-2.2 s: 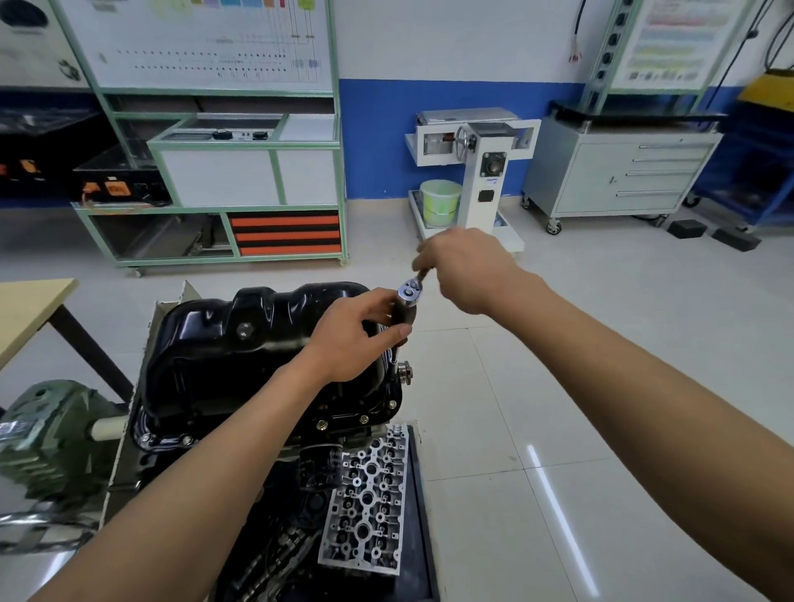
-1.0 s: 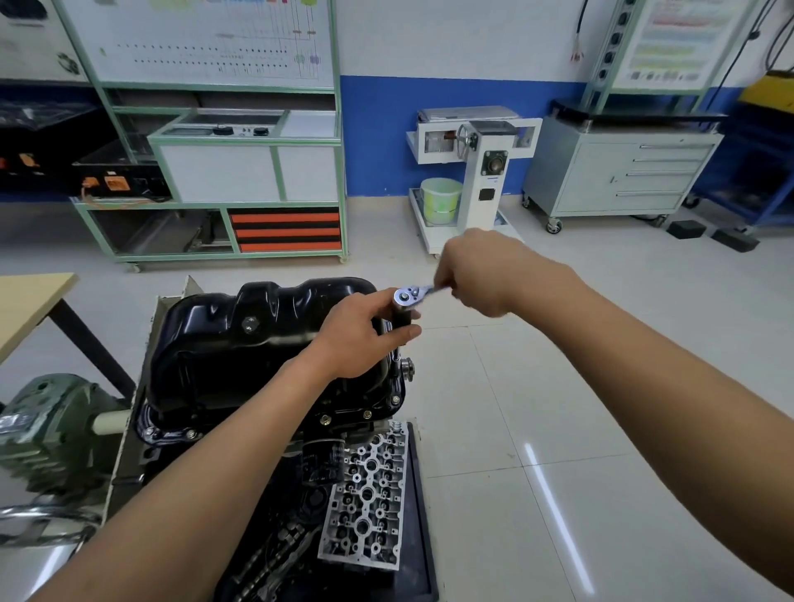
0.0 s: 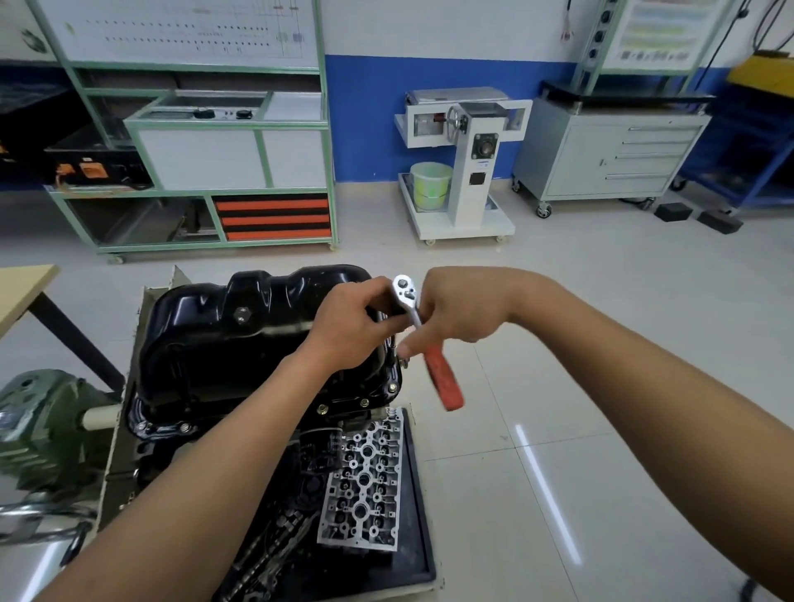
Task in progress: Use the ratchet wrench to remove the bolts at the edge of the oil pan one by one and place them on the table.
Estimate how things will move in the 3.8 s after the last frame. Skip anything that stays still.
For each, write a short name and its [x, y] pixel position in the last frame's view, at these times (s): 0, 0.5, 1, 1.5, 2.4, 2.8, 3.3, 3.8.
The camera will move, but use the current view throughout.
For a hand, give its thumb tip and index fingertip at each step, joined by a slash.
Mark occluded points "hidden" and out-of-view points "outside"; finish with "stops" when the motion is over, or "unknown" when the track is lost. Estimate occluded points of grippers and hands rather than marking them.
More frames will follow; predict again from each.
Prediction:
ratchet wrench with red handle and socket extension: [408, 300] [396, 284] [407, 296] [399, 300] [403, 295] [408, 294] [399, 289] [394, 299]
right hand: [396, 349]/[451, 344] [434, 254]/[393, 259] [405, 316]/[447, 319] [412, 329]/[443, 321] [400, 316]/[430, 318] [425, 276]/[414, 273] [421, 285]/[412, 270] [378, 326]/[414, 317]

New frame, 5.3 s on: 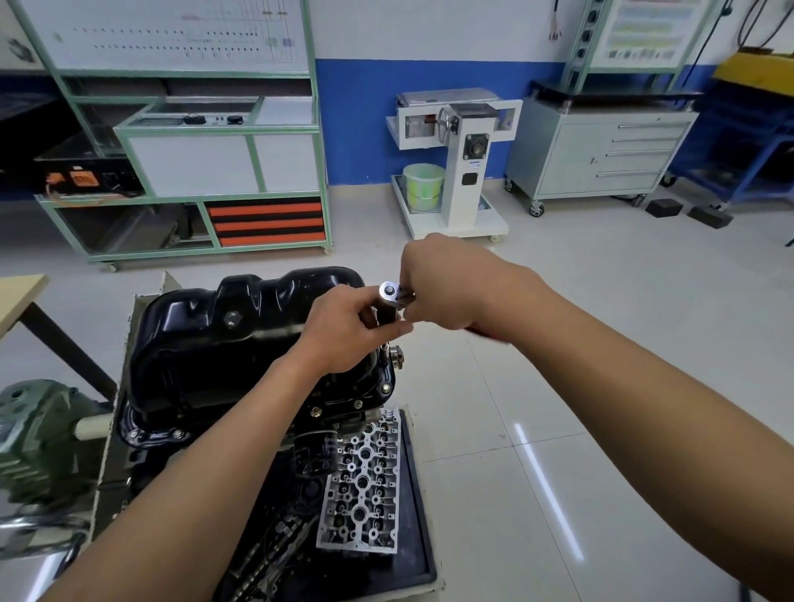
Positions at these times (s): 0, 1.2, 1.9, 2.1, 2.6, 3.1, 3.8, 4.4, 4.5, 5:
left hand: [410, 321]/[402, 307] [405, 318]/[390, 324] [410, 330]/[396, 319] [390, 320]/[380, 323] [403, 328]/[399, 314] [403, 326]/[397, 316] [409, 331]/[398, 318] [405, 326]/[391, 322] [406, 325]/[394, 322] [400, 322]/[389, 328]
right hand: [414, 302]/[425, 291] [394, 315]/[417, 302] [425, 292]/[437, 283] [361, 317]/[412, 329] [420, 294]/[432, 288] [419, 281]/[387, 282] [417, 307]/[423, 303] [425, 283]/[421, 280] [429, 290]/[438, 283] [373, 310]/[414, 318]

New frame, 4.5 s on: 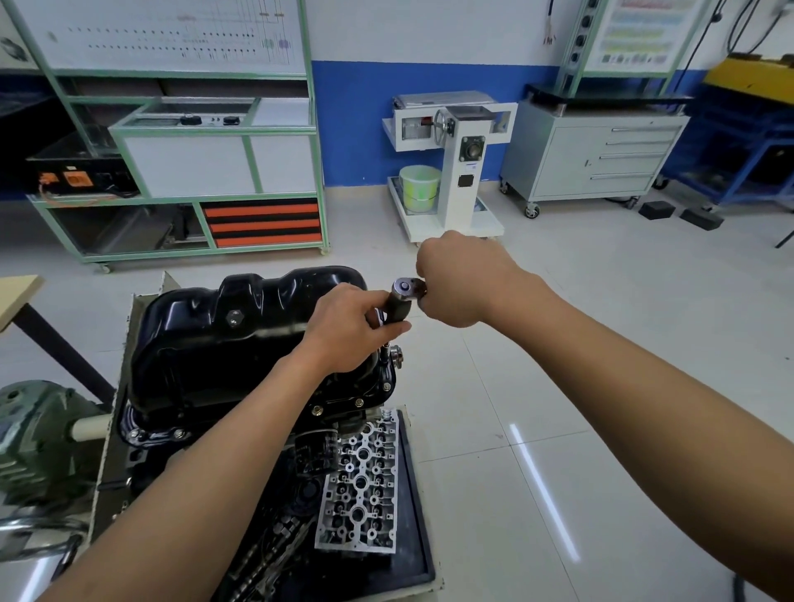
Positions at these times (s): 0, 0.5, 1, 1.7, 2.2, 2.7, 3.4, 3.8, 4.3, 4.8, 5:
ratchet wrench with red handle and socket extension: [407, 289] [402, 293] [398, 294] [399, 304] [405, 296] [412, 287] [410, 294] [399, 295] [405, 297] stops
left hand: [408, 324]/[396, 322] [403, 321]/[392, 327] [403, 332]/[395, 325] [394, 322]/[385, 328] [404, 333]/[398, 321] [404, 324]/[400, 314] [408, 328]/[401, 318] [402, 334]/[405, 324] [414, 328]/[401, 331] [410, 338]/[406, 331] [404, 333]/[413, 317]
right hand: [432, 290]/[441, 282] [377, 309]/[418, 317] [418, 292]/[383, 287] [375, 322]/[420, 344] [434, 280]/[417, 283] [429, 290]/[438, 289] [415, 304]/[441, 298] [438, 287]/[411, 286] [404, 304]/[437, 296] [430, 302]/[413, 304] [433, 294]/[394, 302]

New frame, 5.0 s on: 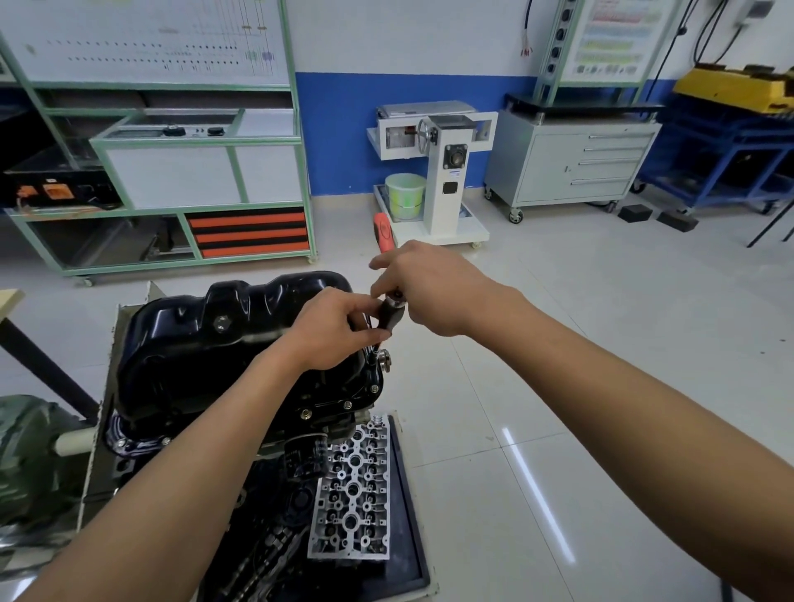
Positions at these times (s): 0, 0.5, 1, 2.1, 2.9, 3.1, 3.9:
ratchet wrench with red handle and socket extension: [393, 302] [400, 302] [411, 306] [503, 289] outside outside outside
left hand: [388, 334]/[397, 318] [394, 331]/[379, 324] [378, 361]/[375, 331] [395, 336]/[383, 339] outside outside outside
right hand: [414, 294]/[377, 303] [385, 318]/[419, 319] [429, 315]/[409, 317] [509, 308]/[501, 300] outside outside outside

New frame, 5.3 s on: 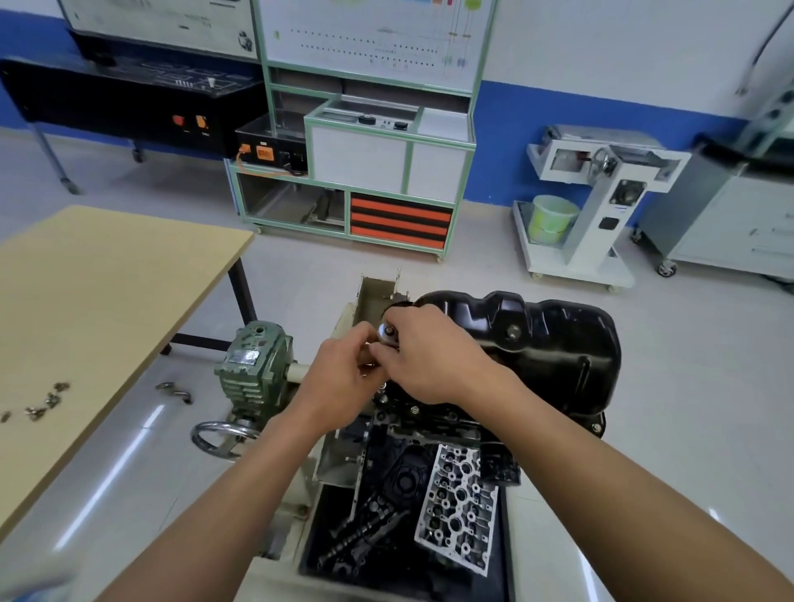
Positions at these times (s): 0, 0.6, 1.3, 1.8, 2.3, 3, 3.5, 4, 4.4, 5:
ratchet wrench with red handle and socket extension: [386, 333] [397, 348] [392, 332] [403, 336] [408, 339] [411, 341] [407, 330] [418, 316] [412, 285] [261, 274]
small steel bolt: hidden hidden hidden hidden hidden hidden hidden [386, 399] [376, 389] [136, 369]
left hand: [386, 361]/[389, 357] [409, 379]/[407, 356] [402, 365]/[404, 357] [402, 372]/[413, 352] [411, 373]/[416, 348] [413, 370]/[393, 360] [397, 389]/[402, 371] [390, 402]/[387, 398] [386, 393]/[380, 401] [155, 379]/[163, 360]
right hand: [371, 340]/[394, 349] [393, 362]/[389, 358] [392, 351]/[410, 360] [414, 327]/[414, 327] [419, 339]/[422, 332] [395, 359]/[432, 348] [435, 323]/[401, 330] [435, 320]/[402, 317] [426, 285]/[401, 288] [270, 292]/[251, 275]

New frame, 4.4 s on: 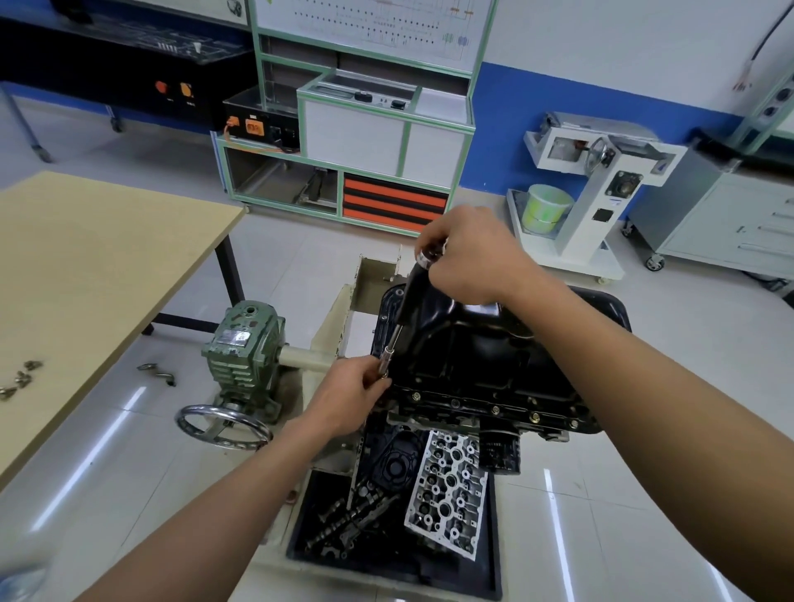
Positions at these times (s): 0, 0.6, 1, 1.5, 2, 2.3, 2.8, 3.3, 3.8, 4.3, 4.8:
ratchet wrench with red handle and socket extension: [424, 263] [257, 248] [204, 312] [189, 324] [344, 247] [509, 304] [458, 330] [457, 334] stops
small steel bolt: [381, 374] [115, 347] outside outside outside hidden hidden hidden hidden hidden hidden
left hand: [386, 379]/[381, 387] [137, 359]/[146, 339] [2, 420]/[4, 414] [1, 420]/outside [325, 285]/[344, 252] [495, 354]/[503, 326] [454, 368]/[445, 352] [453, 367]/[444, 359] [459, 370]/[464, 355] [450, 368]/[455, 368] [457, 368]/[458, 365]
right hand: [439, 264]/[412, 266] [265, 268]/[245, 247] [208, 329]/[195, 315] [195, 341]/[175, 324] [347, 270]/[332, 252] [521, 326]/[499, 308] [449, 341]/[449, 327] [444, 348]/[488, 351] [475, 325]/[453, 323] [463, 341]/[470, 326] [456, 350]/[485, 344]

